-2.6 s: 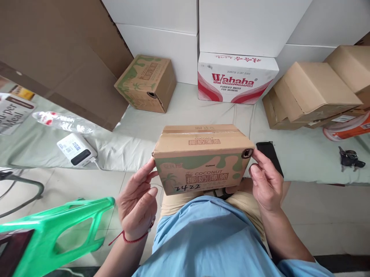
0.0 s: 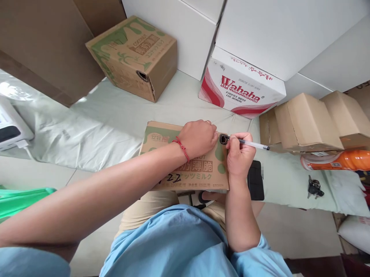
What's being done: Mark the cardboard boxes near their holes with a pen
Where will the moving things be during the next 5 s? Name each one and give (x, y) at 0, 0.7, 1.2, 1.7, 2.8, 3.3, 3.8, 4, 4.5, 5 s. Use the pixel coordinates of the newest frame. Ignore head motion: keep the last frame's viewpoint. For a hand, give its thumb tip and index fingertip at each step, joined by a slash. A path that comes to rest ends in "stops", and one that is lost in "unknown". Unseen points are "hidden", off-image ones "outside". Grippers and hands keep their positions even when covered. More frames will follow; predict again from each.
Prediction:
pen with black grip: (247, 142) (245, 142) (246, 144) (248, 146) (242, 143) (244, 144) (247, 146) (248, 147) (249, 149) (234, 166)
right hand: (232, 135)/(231, 139) (230, 135)/(230, 140) (231, 139)/(231, 145) (236, 141)/(235, 146) (229, 135)/(230, 139) (234, 138)/(233, 140) (237, 139)/(236, 141) (238, 140)/(237, 143) (237, 141)/(236, 145) (237, 166)/(235, 157)

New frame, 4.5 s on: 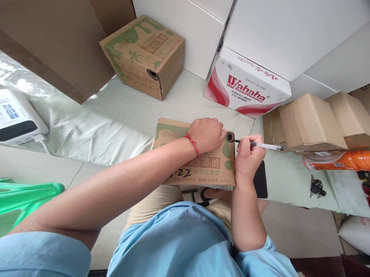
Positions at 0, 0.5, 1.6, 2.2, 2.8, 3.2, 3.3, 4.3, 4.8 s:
green-printed coconut carton marked 2422: (194, 153) (194, 155) (193, 153) (192, 154) (192, 155) (192, 154) (191, 154) (189, 152) (127, 147)
pen with black grip: (259, 145) (241, 164) (240, 155) stops
black smartphone: (261, 179) (261, 179) (258, 178) (246, 167) (254, 162) (245, 163) (245, 165) (264, 178) (264, 178)
left hand: (223, 130)/(217, 133) (222, 130)/(216, 134) (223, 131)/(215, 133) (222, 130)/(215, 134) (219, 128)/(214, 133) (220, 129)/(214, 133) (220, 129)/(215, 133) (152, 118)/(161, 124) unknown
right hand: (244, 138)/(243, 142) (241, 164)/(239, 156) (248, 183)/(262, 179) (226, 176)/(247, 162) (226, 172)/(258, 158) (223, 173)/(254, 158) (226, 175)/(255, 160) (233, 181)/(239, 165) (182, 148)/(187, 126)

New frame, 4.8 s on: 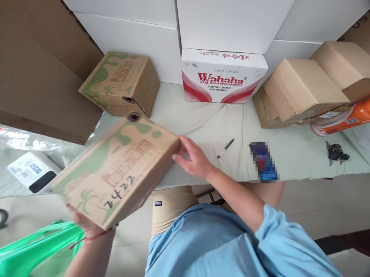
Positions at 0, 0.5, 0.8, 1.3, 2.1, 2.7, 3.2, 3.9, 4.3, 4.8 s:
green-printed coconut carton marked 2422: (119, 169) (96, 139) stops
pen with black grip: (226, 148) (226, 148) (226, 148) (226, 148) (226, 148) (229, 144) (231, 146) (238, 153) stops
plain brown cardboard box with corner hole: (304, 90) (304, 90) (304, 90) (303, 88) (182, 170) (188, 166) (205, 164) (195, 178) (193, 172) (198, 178)
right hand: (171, 155)/(171, 134) (207, 157)/(202, 159) (332, 127)/(329, 127) (328, 91)/(309, 103) (219, 173)/(211, 152) (231, 149)/(226, 142) (246, 152)/(231, 154) (234, 190)/(229, 161) (237, 217)/(238, 200) (253, 175)/(239, 160)

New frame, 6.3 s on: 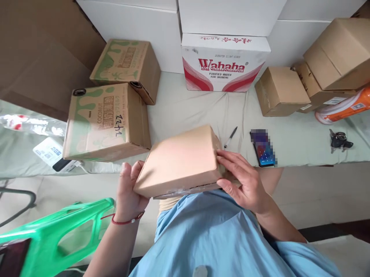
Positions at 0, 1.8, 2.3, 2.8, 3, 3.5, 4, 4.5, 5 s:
pen with black grip: (231, 137) (231, 137) (231, 138) (301, 138) (262, 177) (215, 192) (203, 193) (199, 191) (200, 188)
plain brown cardboard box with corner hole: (179, 163) (194, 134) (190, 136) (190, 135) (193, 138) (193, 141) (193, 141) (194, 142) (197, 142)
left hand: (130, 163)/(146, 171) (193, 157)/(184, 123) (172, 149)/(177, 123) (170, 155)/(178, 130) (173, 159)/(180, 135) (176, 170)/(184, 140) (174, 170)/(183, 139) (177, 170)/(182, 142) (182, 170)/(189, 140)
right hand: (217, 181)/(215, 157) (199, 190)/(194, 155) (237, 134)/(233, 132) (265, 127)/(273, 130) (224, 168)/(229, 166) (196, 181)/(189, 184) (190, 180)/(183, 184) (194, 175)/(189, 180) (200, 176)/(198, 183)

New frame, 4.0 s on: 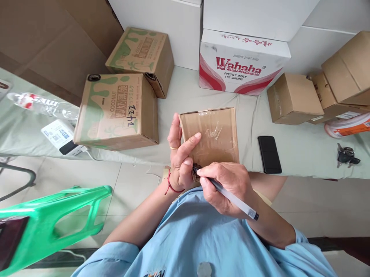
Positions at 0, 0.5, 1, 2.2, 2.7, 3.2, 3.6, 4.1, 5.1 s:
pen with black grip: (228, 195) (232, 192) (237, 192) (252, 158) (231, 151) stops
plain brown cardboard box with corner hole: (210, 140) (211, 141) (213, 141) (178, 151) (179, 159) (180, 166) (192, 165) (207, 145) (239, 103)
left hand: (188, 167)/(200, 137) (190, 167)/(199, 140) (194, 168)/(204, 138) (153, 171)/(145, 151) unknown
right hand: (204, 179)/(198, 183) (207, 175)/(203, 179) (213, 176)/(212, 184) (245, 152)/(240, 148) (240, 151)/(238, 143) (218, 162)/(216, 152) (231, 159)/(226, 152) (243, 156)/(241, 148) (260, 160)/(276, 157)

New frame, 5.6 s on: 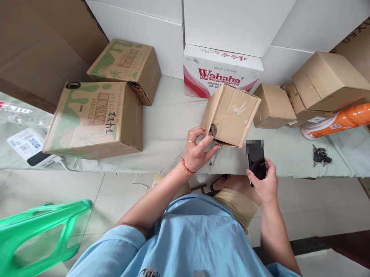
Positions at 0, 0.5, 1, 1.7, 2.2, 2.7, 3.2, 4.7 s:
black smartphone: (256, 162) (253, 153) (243, 151) (233, 150) (245, 150) (261, 157) (257, 152) (258, 155)
plain brown cardboard box with corner hole: (230, 115) (225, 114) (226, 109) (226, 110) (225, 113) (176, 105) (167, 116) hidden
left hand: (218, 146)/(214, 138) (210, 142)/(212, 142) (217, 141)/(216, 138) (213, 142)/(214, 140) (214, 144)/(216, 142) (171, 133)/(166, 136) (137, 130)/(152, 141) unknown
right hand: (248, 168)/(263, 159) (236, 169)/(260, 152) (226, 165)/(254, 149) (214, 163)/(245, 148) (224, 162)/(255, 149) (250, 162)/(267, 159) (250, 159)/(264, 152) (236, 153)/(233, 152)

